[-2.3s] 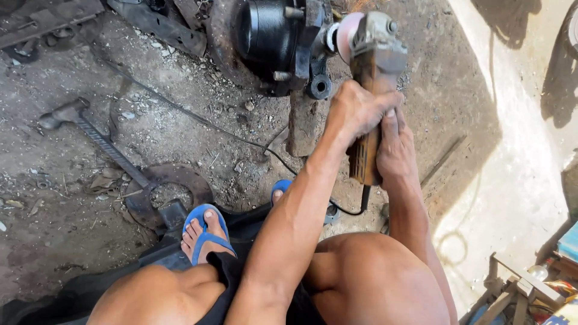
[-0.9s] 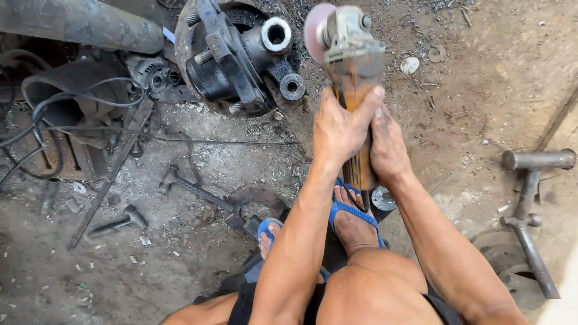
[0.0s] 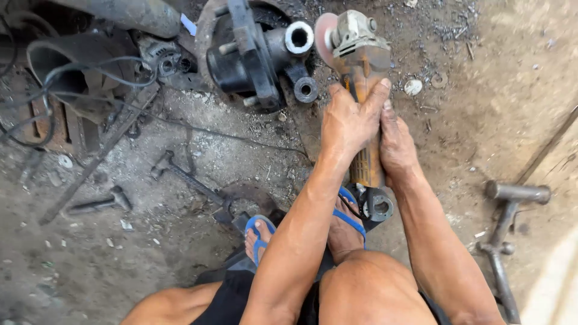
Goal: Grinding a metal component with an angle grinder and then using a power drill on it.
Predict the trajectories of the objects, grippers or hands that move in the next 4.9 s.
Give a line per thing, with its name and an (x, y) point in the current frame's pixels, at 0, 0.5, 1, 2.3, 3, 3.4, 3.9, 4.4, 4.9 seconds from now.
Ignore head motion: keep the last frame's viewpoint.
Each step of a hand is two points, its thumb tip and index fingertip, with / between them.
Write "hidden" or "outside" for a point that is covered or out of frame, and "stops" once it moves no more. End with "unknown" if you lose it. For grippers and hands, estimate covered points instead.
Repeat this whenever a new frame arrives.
orange angle grinder: (363, 88) (365, 63) (373, 31) (319, 119) (355, 103) (355, 99) (358, 91) (359, 76) (364, 69)
left hand: (380, 77)/(347, 94) (361, 23)/(364, 20) outside (297, 119)/(340, 116) (363, 104)/(361, 95) (362, 101)/(354, 99) (372, 90)/(348, 96) (379, 73)/(351, 85) (383, 51)/(360, 49)
right hand: (385, 102)/(362, 117) (347, 38)/(366, 43) (319, 12)/(338, 33) (334, 144)/(350, 105) (371, 141)/(383, 104) (368, 135)/(379, 102) (374, 123)/(368, 99) (380, 102)/(358, 100) (387, 80)/(365, 99)

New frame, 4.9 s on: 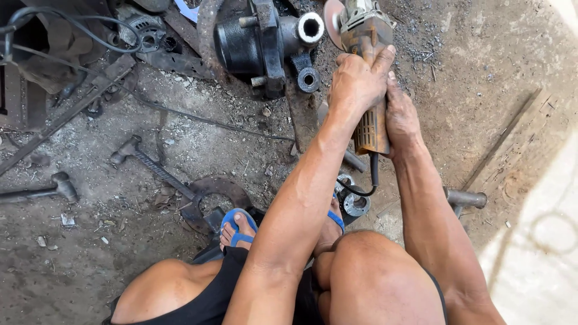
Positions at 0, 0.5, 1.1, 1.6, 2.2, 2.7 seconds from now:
orange angle grinder: (368, 61) (375, 57) (389, 119) (403, 130) (412, 134) (413, 126)
left hand: (392, 44)/(362, 45) (389, 27)/(379, 24) (394, 120)/(366, 118) (394, 162)/(373, 153) (377, 194)/(363, 198) (396, 181)/(372, 177)
right hand: (390, 73)/(365, 90) (393, 50)/(370, 81) (383, 149)/(390, 126) (387, 163)/(388, 150) (402, 156)/(396, 148) (395, 163)/(381, 147)

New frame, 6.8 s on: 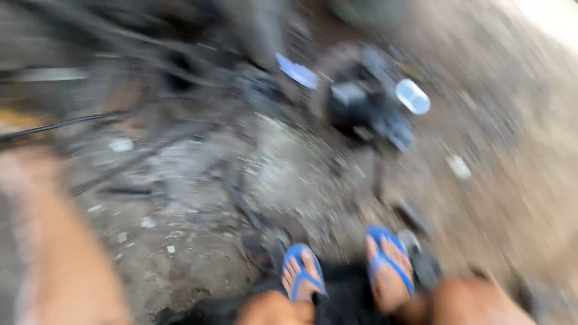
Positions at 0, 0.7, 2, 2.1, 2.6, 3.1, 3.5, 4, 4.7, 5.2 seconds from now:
black metal steering knuckle: (372, 101) (372, 101) (372, 101) (372, 101) (372, 101) (372, 101) (372, 101) (372, 101) (372, 101) (390, 116)
left hand: (194, 111)/(194, 120) (63, 244)/(74, 255) outside outside outside outside outside outside (180, 254)/(37, 288) (416, 107)/(369, 104)

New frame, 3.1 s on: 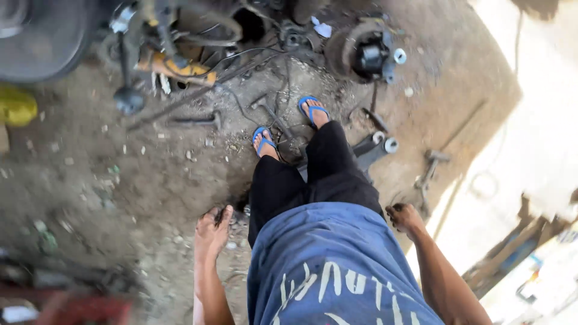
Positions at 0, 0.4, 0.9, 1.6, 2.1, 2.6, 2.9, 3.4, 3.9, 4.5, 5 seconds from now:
black metal steering knuckle: (375, 57) (375, 57) (375, 57) (375, 57) (378, 65) (376, 64) (378, 62) (373, 61) (385, 60) (440, 115) (469, 118)
flat wooden block: (374, 95) (374, 95) (374, 95) (374, 95) (374, 95) (374, 95) (374, 95) (372, 98) (368, 121) (388, 161) (399, 191)
left hand: (231, 208)/(227, 218) (214, 187)/(210, 200) (256, 161)/(243, 174) (364, 114)/(346, 120) (392, 64)/(369, 61) (393, 62)/(369, 61) (396, 58)/(376, 63) (386, 56)/(373, 63) (395, 63)/(388, 62) (457, 117)/(445, 112) (482, 120)/(480, 115)
right hand: (387, 207)/(391, 216) (350, 253)/(351, 265) (332, 249)/(329, 261) (399, 219)/(390, 229) unknown

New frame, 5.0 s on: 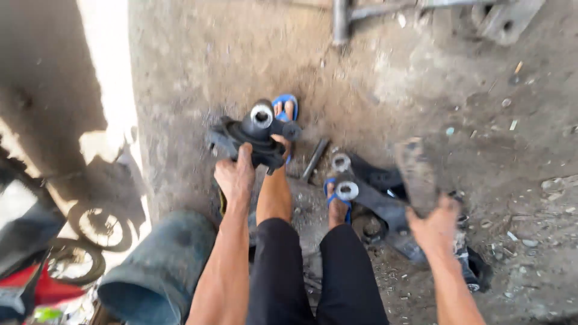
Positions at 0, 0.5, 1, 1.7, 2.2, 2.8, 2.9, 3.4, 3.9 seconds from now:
black metal steering knuckle: (253, 137) (240, 55) (240, 63) (238, 59) (233, 64) stops
flat wooden block: (417, 177) (267, 49) (277, 59) stops
left hand: (247, 145)/(244, 159) (241, 68)/(230, 90) (236, 64)/(238, 92) (226, 51)/(217, 73) (190, 180)/(192, 193) (225, 259)/(236, 266) (253, 281)/(265, 292) (449, 304)/(473, 312) (538, 317)/outside
right hand: (403, 201)/(436, 186) (305, 71)/(292, 45) (312, 106)/(323, 96) (302, 93)/(307, 90) (398, 216)/(407, 231) outside unknown

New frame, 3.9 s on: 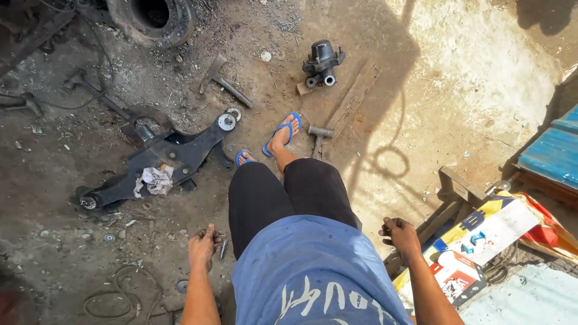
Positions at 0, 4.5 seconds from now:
right hand: (386, 219)/(384, 228) (326, 232)/(322, 232)

